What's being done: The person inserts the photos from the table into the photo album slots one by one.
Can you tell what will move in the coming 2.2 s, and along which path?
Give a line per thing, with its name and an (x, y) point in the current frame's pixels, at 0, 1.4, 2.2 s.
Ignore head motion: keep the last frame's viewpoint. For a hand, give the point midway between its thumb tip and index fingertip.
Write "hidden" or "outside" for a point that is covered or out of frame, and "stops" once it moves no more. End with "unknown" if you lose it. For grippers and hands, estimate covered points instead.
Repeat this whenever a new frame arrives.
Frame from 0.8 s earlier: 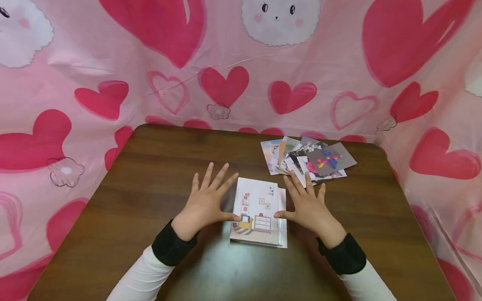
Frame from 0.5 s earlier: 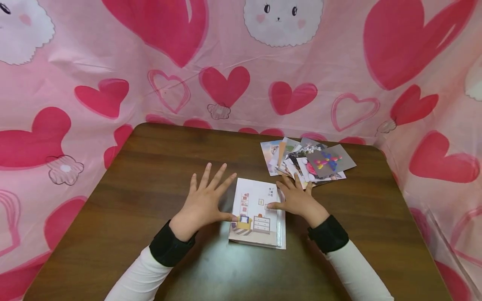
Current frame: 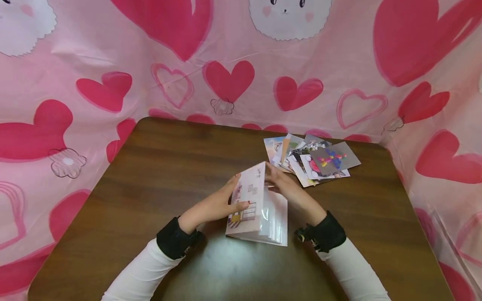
white photo album: (258, 209) (235, 206) (249, 208)
gray photo of colorful dragonfly: (335, 158) hidden (343, 152)
left hand: (242, 189) (251, 230) (267, 232)

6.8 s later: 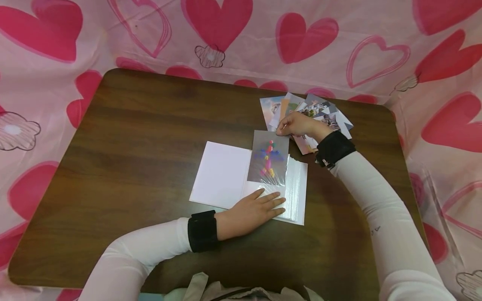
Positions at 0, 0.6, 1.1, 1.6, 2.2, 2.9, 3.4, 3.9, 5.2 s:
white photo album: (248, 181) (246, 185) (244, 182) (245, 174) (246, 176) (268, 181) (266, 183) (267, 183) (271, 185)
gray photo of colorful dragonfly: (269, 157) (266, 172) (263, 172) (263, 170) (262, 174) hidden hidden hidden hidden
photo of cat with pink ball: (328, 130) (328, 130) (328, 130) (328, 130) (328, 130) (328, 130) (328, 130) (324, 132) (289, 113)
left hand: (273, 214) (272, 216) (270, 215) (268, 210) (268, 213) (254, 222) (269, 213) (270, 215) (259, 199)
right hand: (275, 132) (269, 147) (267, 148) (268, 148) (274, 154) (274, 135) (247, 153) (339, 131) (300, 119)

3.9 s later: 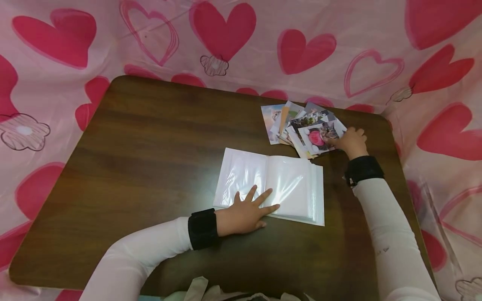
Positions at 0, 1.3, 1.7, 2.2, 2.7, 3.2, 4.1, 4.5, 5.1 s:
photo of cat with pink ball: (323, 137) (290, 118) (276, 121) (259, 126) (262, 124) (260, 125) (259, 141) (254, 150) (254, 166)
left hand: (270, 217) (260, 201) (260, 200) (260, 200) (259, 197) (258, 197) (259, 198) (257, 207) (260, 211)
right hand: (337, 137) (299, 125) unknown

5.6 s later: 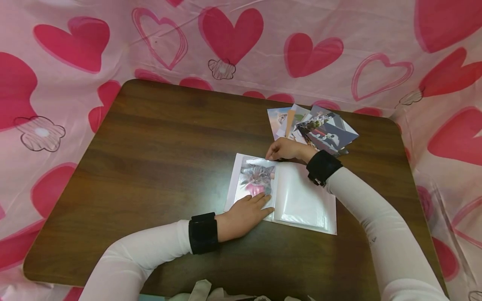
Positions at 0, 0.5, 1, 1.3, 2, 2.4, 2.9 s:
white photo album: (276, 192) (275, 192) (262, 190) (260, 189) (254, 187) (254, 186) hidden
photo of cat with pink ball: (255, 183) (254, 182) (235, 177) stops
blue-gray cartoon dog photo: (332, 132) (332, 132) (330, 135) (332, 134) (335, 131) (318, 124) hidden
left hand: (264, 213) (265, 211) (257, 216) (256, 214) (267, 203) (280, 206) unknown
right hand: (266, 158) (264, 161) (349, 133) (348, 136) (350, 125) (330, 125) unknown

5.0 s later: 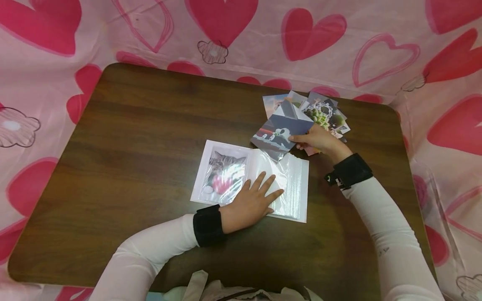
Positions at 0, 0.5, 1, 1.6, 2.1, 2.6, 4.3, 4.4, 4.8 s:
white photo album: (248, 180) (250, 180) (250, 179) (251, 181) (253, 181) (252, 181) (266, 188) (266, 188) (270, 186)
blue-gray cartoon dog photo: (282, 130) (283, 133) (285, 135) (281, 141) (273, 160) (270, 177) hidden hidden hidden
left hand: (275, 203) (275, 204) (277, 202) (276, 209) (273, 207) (274, 208) (233, 172) (231, 172) (235, 180)
right hand: (290, 139) (293, 137) (292, 145) (288, 120) (278, 132) (276, 149) (308, 125) unknown

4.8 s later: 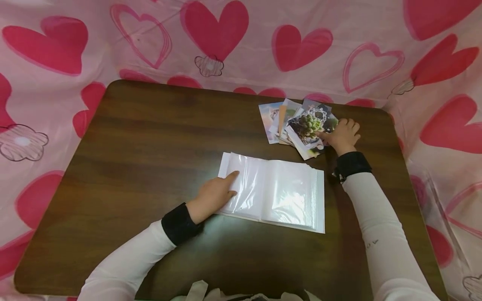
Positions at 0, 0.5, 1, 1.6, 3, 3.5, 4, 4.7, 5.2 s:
photo of green succulent: (313, 123) (315, 120) (265, 122) (258, 128) (250, 152) (245, 168) (245, 177) stops
left hand: (233, 185) (252, 199) (253, 198) unknown
right hand: (329, 126) (327, 121) (276, 130) (267, 137) (258, 130) (256, 142) (253, 153) (248, 163) (255, 160)

